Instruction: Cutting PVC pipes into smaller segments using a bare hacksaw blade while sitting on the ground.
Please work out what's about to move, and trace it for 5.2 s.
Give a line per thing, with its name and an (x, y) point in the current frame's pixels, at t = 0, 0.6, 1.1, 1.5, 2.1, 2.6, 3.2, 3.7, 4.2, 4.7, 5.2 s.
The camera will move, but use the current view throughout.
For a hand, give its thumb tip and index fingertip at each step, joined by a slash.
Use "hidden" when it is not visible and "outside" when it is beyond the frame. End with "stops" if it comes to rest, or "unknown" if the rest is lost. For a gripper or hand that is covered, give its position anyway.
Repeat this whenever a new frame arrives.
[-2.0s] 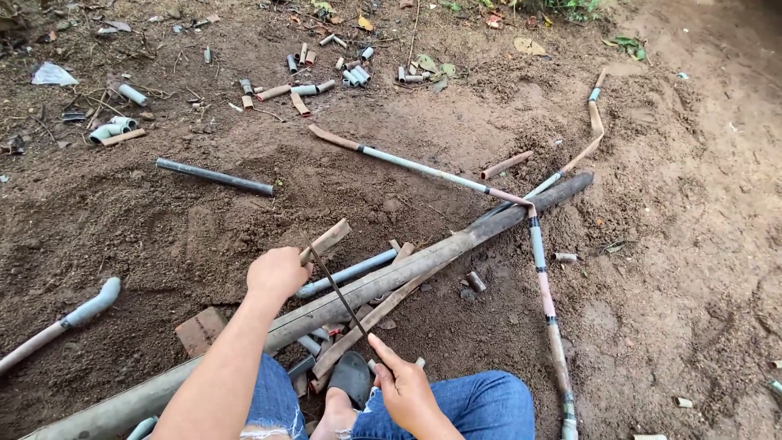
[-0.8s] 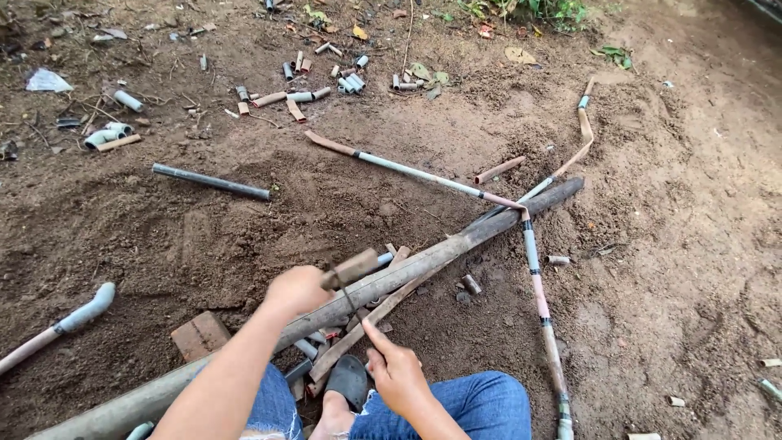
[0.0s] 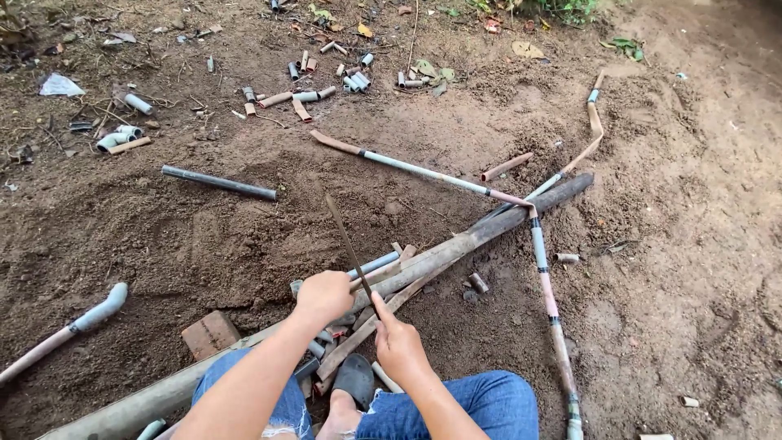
bare hacksaw blade: (352, 253) (341, 270) (351, 282) (359, 265) (355, 277) (357, 270) (347, 268) (346, 267) (339, 266) (338, 261) (333, 255)
short flattened brown PVC pipe: (368, 279) (344, 263) (353, 274) (373, 288) (358, 268) (359, 263) (354, 276) (350, 264) (336, 258) (337, 260) (332, 255)
left hand: (344, 298)/(336, 298) (328, 282)/(318, 285) (340, 292)/(326, 294) (354, 298)/(341, 301) (351, 289)/(336, 294) (347, 281)/(334, 286) (344, 297)/(326, 298) (336, 284)/(319, 287) (327, 274)/(308, 288) (330, 280)/(307, 296) (321, 276)/(302, 288)
right hand: (380, 333)/(373, 298) (376, 351)/(369, 315) (380, 347)/(371, 311) (384, 339)/(378, 305) (377, 358)/(387, 314) (386, 353)/(380, 317) (377, 342)/(372, 305) (377, 349)/(372, 308) (375, 350)/(362, 307) (371, 346)/(361, 304) (371, 341)/(360, 300)

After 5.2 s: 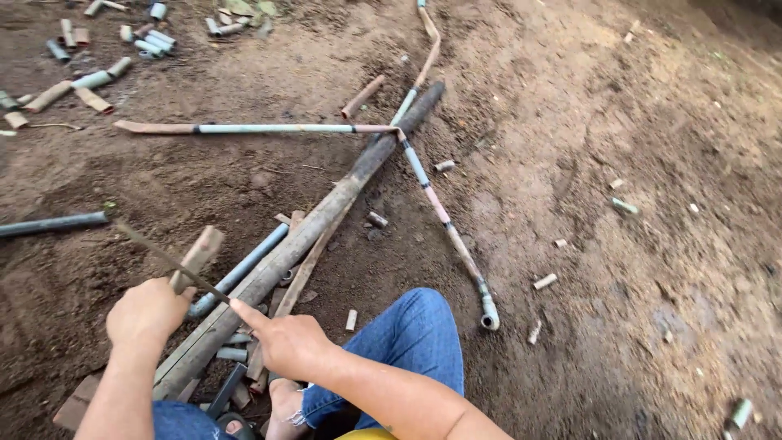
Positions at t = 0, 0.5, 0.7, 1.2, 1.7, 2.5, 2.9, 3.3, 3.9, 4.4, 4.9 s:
bare hacksaw blade: (180, 266) (226, 277) (244, 215) (295, 229) (291, 239) (259, 259) (214, 302) (178, 316) (180, 303) (180, 290) (203, 302)
short flattened brown PVC pipe: (193, 263) (192, 268) (184, 265) (204, 333) (189, 344) (165, 311) (170, 286) (176, 288) (155, 270) (173, 267) (179, 267)
left hand: (189, 291)/(171, 312) (183, 296)/(173, 306) (176, 296)/(160, 304) (190, 350)/(157, 373) (175, 385)/(163, 372) (98, 324)/(106, 351) (107, 306)/(112, 335) (115, 303)/(106, 326) (97, 287)/(95, 314) (119, 281)/(127, 308) (132, 279)/(142, 300)
right hand: (262, 339)/(236, 302) (272, 327)/(249, 286) (312, 340)/(306, 298) (327, 395)/(333, 358) (322, 402)/(328, 363) (303, 394)/(311, 338) (286, 396)/(276, 348) (286, 399)/(271, 367) (265, 375)/(250, 349) (268, 357)/(252, 337) (277, 354)/(264, 334)

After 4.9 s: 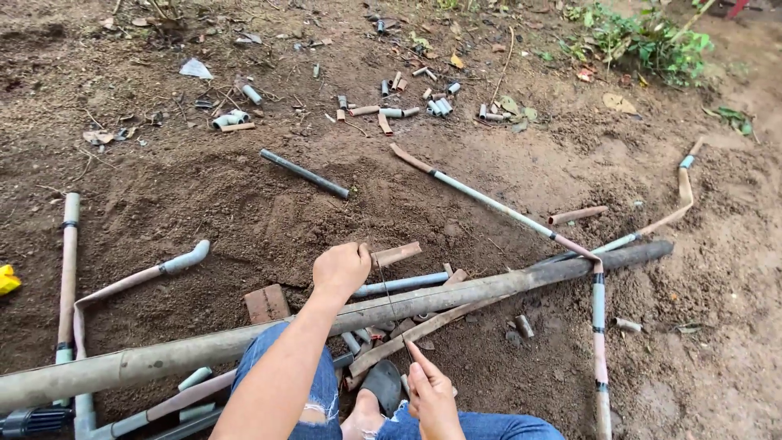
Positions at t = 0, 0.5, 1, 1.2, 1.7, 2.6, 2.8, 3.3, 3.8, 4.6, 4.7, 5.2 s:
bare hacksaw blade: (386, 290) (386, 304) (382, 295) (386, 305) (392, 282) (409, 274) (393, 288) (384, 279) (387, 305) stops
short flattened brown PVC pipe: (389, 257) (377, 266) (378, 262) (380, 269) (397, 277) (417, 295) (394, 264) (387, 256) (378, 248) (376, 246) (378, 249) (377, 256)
left hand: (363, 248)/(355, 264) (362, 290)/(355, 272) (363, 276)/(347, 281) (365, 284)/(349, 288) (376, 294)/(364, 294) (384, 302)/(381, 297) (371, 282)/(365, 280) (360, 272)/(359, 266) (356, 266)/(351, 267) (362, 260)/(346, 270) (362, 263)/(347, 269) (366, 267)/(350, 275)
right hand: (413, 365)/(408, 343) (403, 368)/(400, 343) (407, 371)/(402, 346) (410, 369)/(404, 345) (415, 353)/(409, 331) (421, 345)/(418, 320) (415, 355)/(411, 331) (413, 364)/(408, 339) (413, 376)/(406, 351) (413, 386)/(408, 360) (413, 386)/(407, 361) (416, 392)/(415, 366)

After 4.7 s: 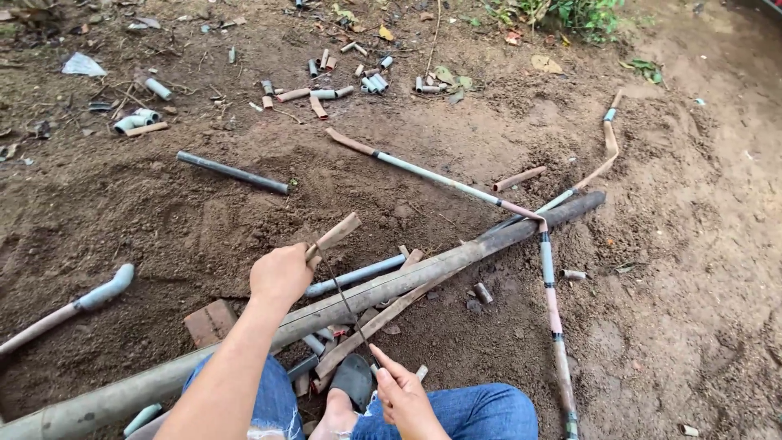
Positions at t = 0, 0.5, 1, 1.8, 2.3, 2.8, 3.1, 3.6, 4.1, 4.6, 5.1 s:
bare hacksaw blade: (343, 299) (345, 299) (344, 301) (344, 307) (346, 305) (348, 305) (351, 310) (344, 305) (351, 309) (338, 271) (345, 284)
short flattened brown PVC pipe: (329, 240) (329, 247) (331, 250) (330, 255) (335, 252) (334, 242) (331, 244) (324, 237) (330, 240) (338, 245) (341, 250)
left hand: (313, 257)/(298, 265) (318, 261)/(302, 271) (318, 266)/(302, 278) (321, 275)/(305, 285) (321, 269)/(303, 281) (328, 276)/(319, 286) (328, 273)/(319, 282) (306, 262)/(303, 263) (304, 253)/(299, 246) (315, 255)/(306, 255) (315, 264)/(309, 261)
right hand: (381, 373)/(373, 347) (385, 377)/(382, 351) (385, 382)/(377, 356) (381, 386)/(374, 362) (382, 383)/(375, 358) (385, 381)/(379, 356) (391, 382)/(385, 355) (390, 392)/(386, 362) (391, 383)/(384, 355) (380, 355)/(370, 333) (380, 355)/(370, 334)

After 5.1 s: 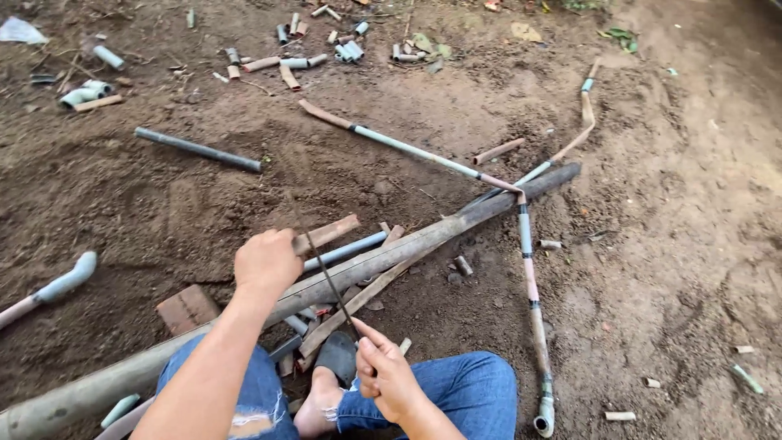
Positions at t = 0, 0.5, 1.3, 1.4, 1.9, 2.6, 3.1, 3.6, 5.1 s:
bare hacksaw blade: (325, 271) (324, 288) (330, 288) (328, 290) (327, 294) (319, 275) (318, 264) (316, 275) (318, 273)
short flattened brown PVC pipe: (319, 237) (310, 238) (308, 228) (310, 225) (308, 224) (315, 231) (324, 241) (316, 234) (323, 241)
left hand: (292, 252)/(286, 250) (290, 250)/(280, 258) (288, 245)/(292, 243) (280, 231)/(287, 242) (275, 222)/(269, 240) (281, 227)/(277, 244) (293, 235)/(285, 248) (285, 228)/(273, 245) (289, 229)/(277, 250)
right hand: (364, 341)/(353, 321) (362, 354)/(351, 333) (371, 355)/(360, 333) (370, 356)/(359, 334) (359, 360)/(354, 332) (354, 340)/(347, 317) (356, 330)/(348, 310) (348, 335)/(341, 313) (343, 332)/(338, 310)

